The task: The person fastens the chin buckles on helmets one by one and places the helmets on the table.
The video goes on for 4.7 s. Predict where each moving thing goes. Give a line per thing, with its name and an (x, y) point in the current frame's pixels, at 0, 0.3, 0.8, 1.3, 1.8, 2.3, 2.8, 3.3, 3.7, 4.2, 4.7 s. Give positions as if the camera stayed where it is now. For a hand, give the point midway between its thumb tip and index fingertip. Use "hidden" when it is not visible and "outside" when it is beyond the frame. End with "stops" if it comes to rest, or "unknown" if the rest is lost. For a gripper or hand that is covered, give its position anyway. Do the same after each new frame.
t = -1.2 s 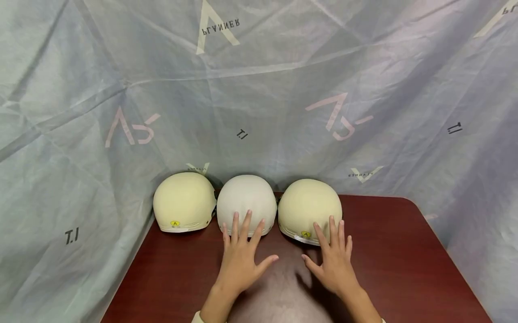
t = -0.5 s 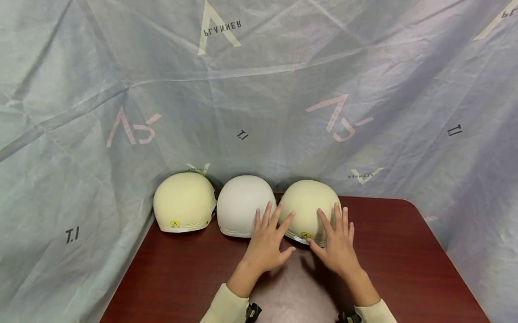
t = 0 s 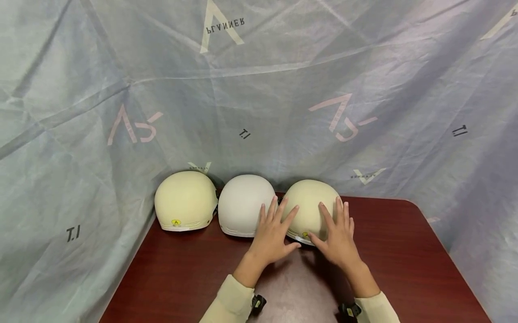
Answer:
cream helmet with yellow sticker: (312, 212) (312, 212) (312, 213) (313, 216) (314, 224) (316, 232) (316, 236) (317, 239) (318, 242) (317, 248) (317, 251)
left hand: (302, 226) (304, 221) (315, 209) (320, 209) unknown
right hand: (318, 219) (319, 215) (322, 209) (323, 213) (326, 221) (328, 230) (329, 235) (330, 239) (329, 245) (322, 249) (317, 253)

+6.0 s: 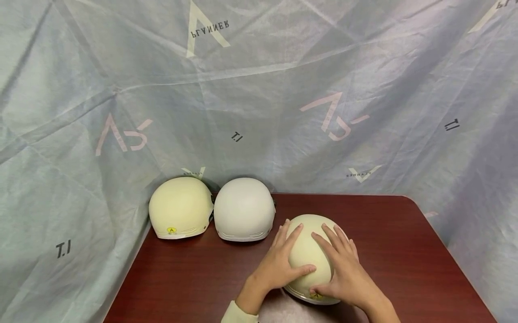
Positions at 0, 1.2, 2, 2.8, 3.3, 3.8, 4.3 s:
left hand: (311, 245) (300, 251) (300, 260) (303, 261) (307, 263) (315, 259) (323, 263)
right hand: (315, 263) (303, 261) (307, 261) (320, 260) (323, 263) (338, 261) (345, 264)

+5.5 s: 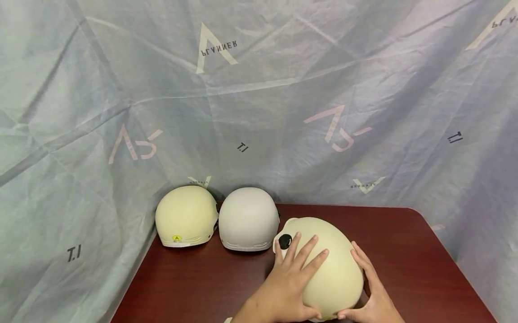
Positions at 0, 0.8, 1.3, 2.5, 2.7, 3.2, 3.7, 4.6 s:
left hand: (326, 283) (331, 284) (332, 286) (326, 265) (323, 265) (319, 262) (322, 264) (324, 263)
right hand: (348, 282) (348, 285) (340, 286) (340, 287) (340, 287) (340, 287) (325, 292) (321, 291)

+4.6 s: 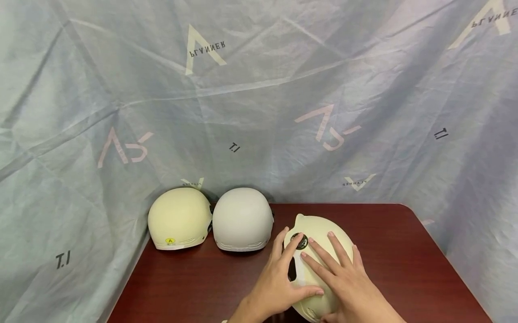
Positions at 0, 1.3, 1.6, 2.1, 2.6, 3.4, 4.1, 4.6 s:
cream helmet with yellow sticker: (321, 267) (321, 265) (323, 266) (319, 266) (305, 263) (295, 262) (297, 260) (300, 260)
left hand: (315, 261) (316, 264) (320, 269) (317, 268) (320, 267) (327, 274) (321, 266) (295, 243)
right hand: (313, 289) (312, 286) (316, 286) (316, 288) (326, 289) (325, 281) (333, 282) (335, 279)

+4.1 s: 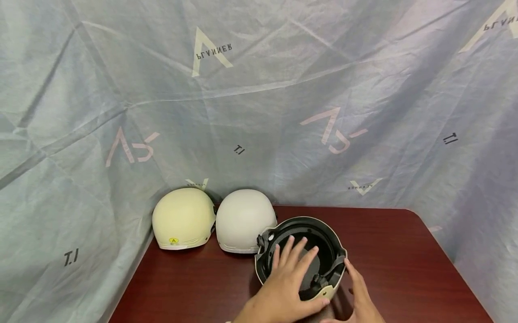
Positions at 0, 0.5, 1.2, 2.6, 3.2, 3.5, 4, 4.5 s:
left hand: (325, 271) (299, 247) (296, 250) (305, 283) (306, 281) (306, 281) (303, 275) (292, 269)
right hand: (336, 287) (338, 284) (331, 287) (312, 280) (314, 277) (314, 277) (309, 275) (314, 270)

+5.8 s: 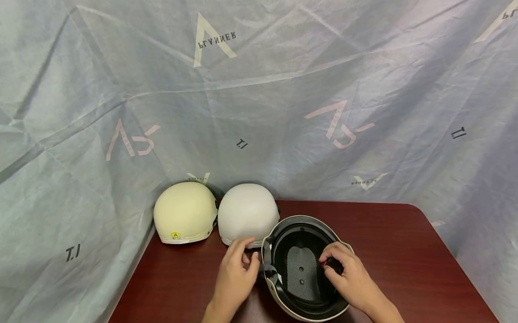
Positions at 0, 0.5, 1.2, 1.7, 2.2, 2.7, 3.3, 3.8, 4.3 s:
left hand: (260, 248) (254, 266) (253, 274) (251, 278) (250, 273) (248, 249) (248, 242) (267, 248) (281, 256)

